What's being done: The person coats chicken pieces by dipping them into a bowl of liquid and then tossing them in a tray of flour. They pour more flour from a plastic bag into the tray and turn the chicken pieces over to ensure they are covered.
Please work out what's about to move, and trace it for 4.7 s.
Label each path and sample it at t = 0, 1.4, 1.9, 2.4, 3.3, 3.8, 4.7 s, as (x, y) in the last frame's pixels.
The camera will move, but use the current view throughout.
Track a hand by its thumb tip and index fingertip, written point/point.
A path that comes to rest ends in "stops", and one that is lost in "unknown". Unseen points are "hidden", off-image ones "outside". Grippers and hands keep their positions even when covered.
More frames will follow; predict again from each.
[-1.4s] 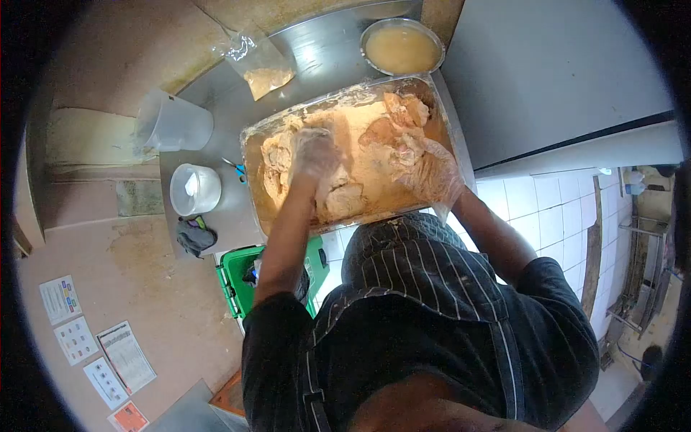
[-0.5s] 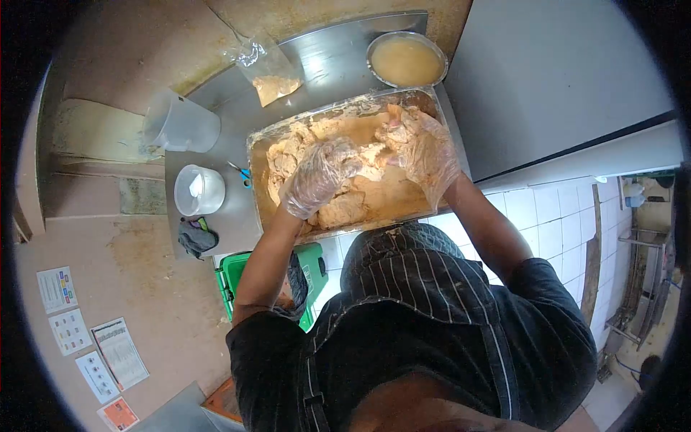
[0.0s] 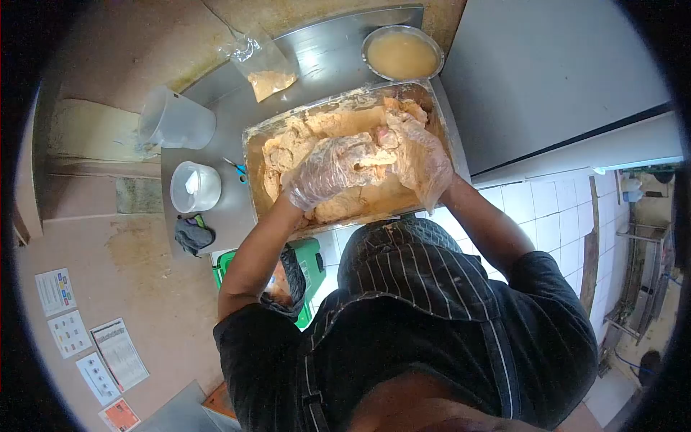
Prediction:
handful of floured chicken pieces: (389, 146) (374, 170) (344, 85) (394, 47) (382, 49) (369, 25) (330, 95)
left hand: (366, 183)/(372, 153) (246, 209)/(238, 196) (240, 214)/(230, 202) (235, 235)/(224, 224) (242, 232)/(231, 222) (241, 235)/(231, 225) (253, 218)/(246, 209)
right hand: (402, 137)/(388, 127) (392, 182)/(393, 180) (372, 75)/(378, 99) (376, 31)/(384, 45) (375, 37)/(385, 49) (370, 2)/(376, 15) (388, 42)/(384, 61)

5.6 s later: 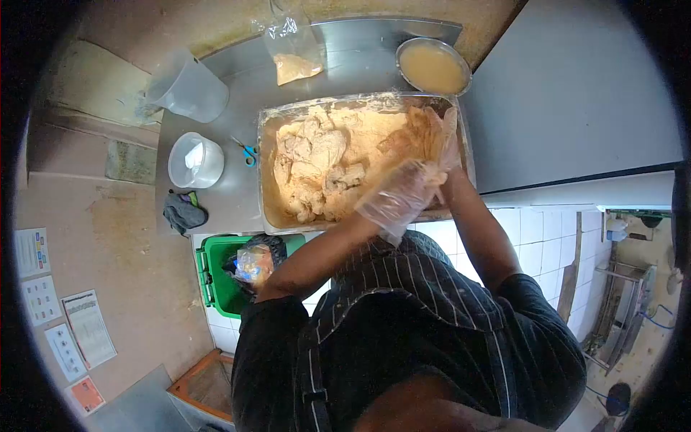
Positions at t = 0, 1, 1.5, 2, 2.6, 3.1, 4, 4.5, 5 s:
handful of floured chicken pieces: hidden (360, 114) (376, 162) (395, 168) (386, 135) (408, 153) (382, 134) (406, 142) (425, 128)
left hand: (442, 196)/(438, 182) (348, 122)/(351, 107) (375, 160)/(382, 135) (313, 128)/(308, 121) (342, 134)/(350, 113) (308, 120)/(301, 113) (360, 147)/(357, 131) (331, 163)/(330, 143) (278, 192)/(272, 177)
right hand: (438, 112)/(423, 107) (392, 127)/(389, 107) (394, 140)/(371, 145) (406, 147)/(389, 151) (395, 104)/(368, 106) (428, 126)/(406, 126) (400, 104)/(373, 101) (413, 114)/(400, 119) (408, 109)/(401, 120)

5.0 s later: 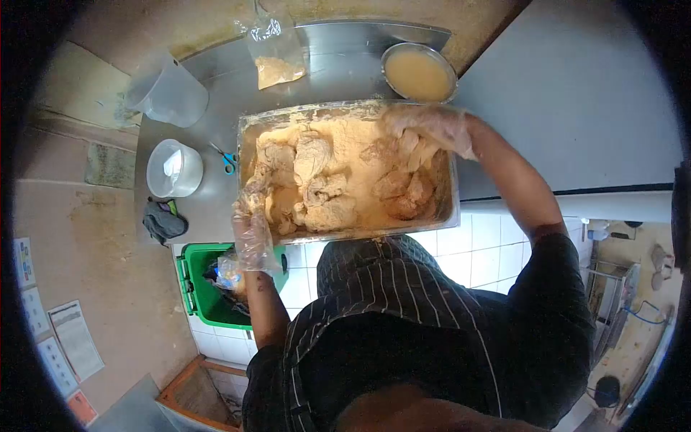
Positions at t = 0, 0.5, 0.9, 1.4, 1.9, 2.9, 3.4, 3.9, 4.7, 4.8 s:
handful of floured chicken pieces: (412, 143) (427, 72) (415, 75) (409, 74) (416, 61) (445, 57) (423, 154) (412, 153) stops
handful of floured chicken pieces: (312, 157) (312, 157) (312, 157) (312, 157) (312, 157) (312, 157) (312, 157) (308, 154) (329, 161) (333, 170)
left hand: (259, 205)/(252, 189) (253, 225)/(244, 212) (252, 231)/(245, 219) (260, 230)/(252, 216) (261, 229)/(254, 216) (258, 235)/(250, 218) (288, 201)/(287, 183) (327, 149)/(309, 136) (337, 170)/(326, 137) (331, 177)/(331, 150)
right hand: (396, 124)/(388, 133) (407, 42)/(402, 60) (406, 51)/(401, 65) (407, 51)/(401, 65) (415, 34)/(407, 48) (450, 25)/(435, 43) (408, 119)/(397, 131) (434, 136)/(409, 139) (353, 161)/(347, 140) (351, 175)/(340, 160)

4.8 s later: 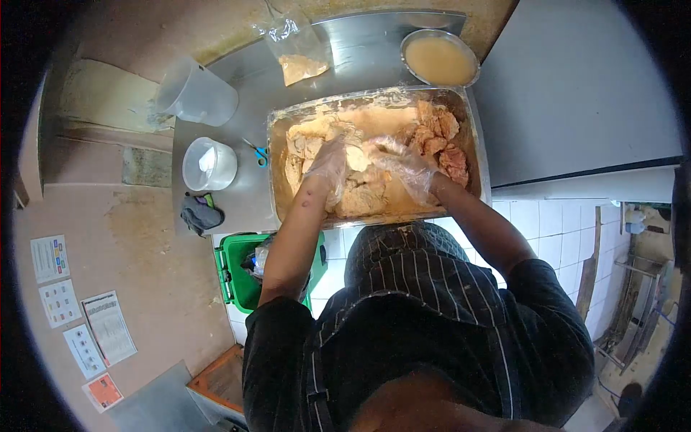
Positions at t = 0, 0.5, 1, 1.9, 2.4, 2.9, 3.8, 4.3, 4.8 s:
handful of floured chicken pieces: (357, 157) (395, 175) (415, 150) (411, 149) (410, 151) (383, 130) (397, 152) (445, 52) (435, 56)
left hand: (356, 163)/(355, 137) (360, 137)/(351, 126) (341, 129)/(336, 119) (325, 125)/(323, 116) (328, 133)/(322, 129) (348, 150)/(353, 135) (344, 149)/(342, 139) (299, 173)/(297, 165) (282, 209)/(279, 203)
right hand: (373, 160)/(362, 146) (406, 159)/(390, 154) (439, 127)/(407, 129) (415, 147)/(407, 127) (406, 145)/(398, 139) (397, 117)/(378, 112) (409, 112)/(393, 120) (432, 19)/(433, 34) (427, 36)/(425, 46)

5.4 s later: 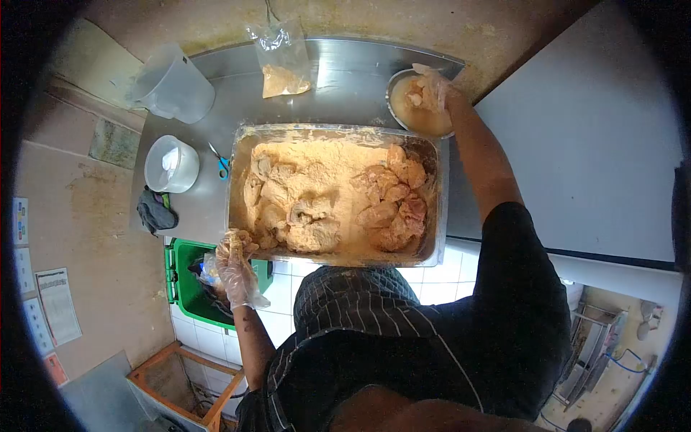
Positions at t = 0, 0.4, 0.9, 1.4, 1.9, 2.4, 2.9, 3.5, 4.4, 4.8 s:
handful of floured chicken pieces: (420, 95) (435, 84) (441, 85) (396, 186) (394, 202) stops
handful of floured chicken pieces: (313, 208) (313, 208) (313, 208) (313, 208) (313, 208) (313, 208) (315, 206) (336, 205) (347, 223) (357, 193)
left hand: (236, 243)/(233, 234) (231, 244)/(229, 236) (224, 249)/(223, 240) (239, 224)/(238, 214) (344, 235)/(340, 215) (389, 248)/(387, 230) (299, 216)/(298, 202) (302, 206)/(295, 188) (304, 183)/(299, 174) (305, 188)/(309, 166)
right hand: (417, 69)/(410, 79) (437, 48)/(426, 63) (444, 48)/(430, 67) (408, 144)/(389, 162) (450, 166)/(416, 161) (432, 170)/(400, 154) (315, 217)/(316, 199) (344, 204)/(343, 194) (368, 202)/(341, 203) (375, 178)/(356, 173)

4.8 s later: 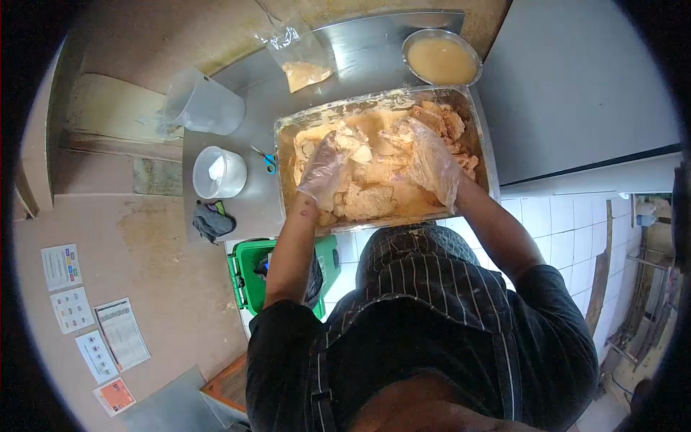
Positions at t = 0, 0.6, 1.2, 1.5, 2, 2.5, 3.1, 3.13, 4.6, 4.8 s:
handful of floured chicken pieces: (399, 146) (384, 156) (399, 150) (392, 146) (373, 134) (383, 145) (401, 146) (402, 150) (437, 61) (436, 59)
left hand: (350, 156)/(349, 135) (344, 144)/(341, 130) (317, 144)/(320, 136) (311, 141)/(314, 126) (323, 146)/(317, 125) (356, 165)/(356, 145) (296, 166)/(295, 153) (295, 168)/(294, 156) (277, 218)/(279, 204) (281, 220)/(282, 206)
right hand: (412, 126)/(394, 128) (398, 128)/(377, 132) (407, 137)/(393, 125) (393, 143)/(386, 127) (394, 105)/(364, 111) (414, 112)/(380, 118) (398, 107)/(387, 118) (399, 110)/(389, 121) (431, 31)/(424, 49) (430, 29)/(424, 48)

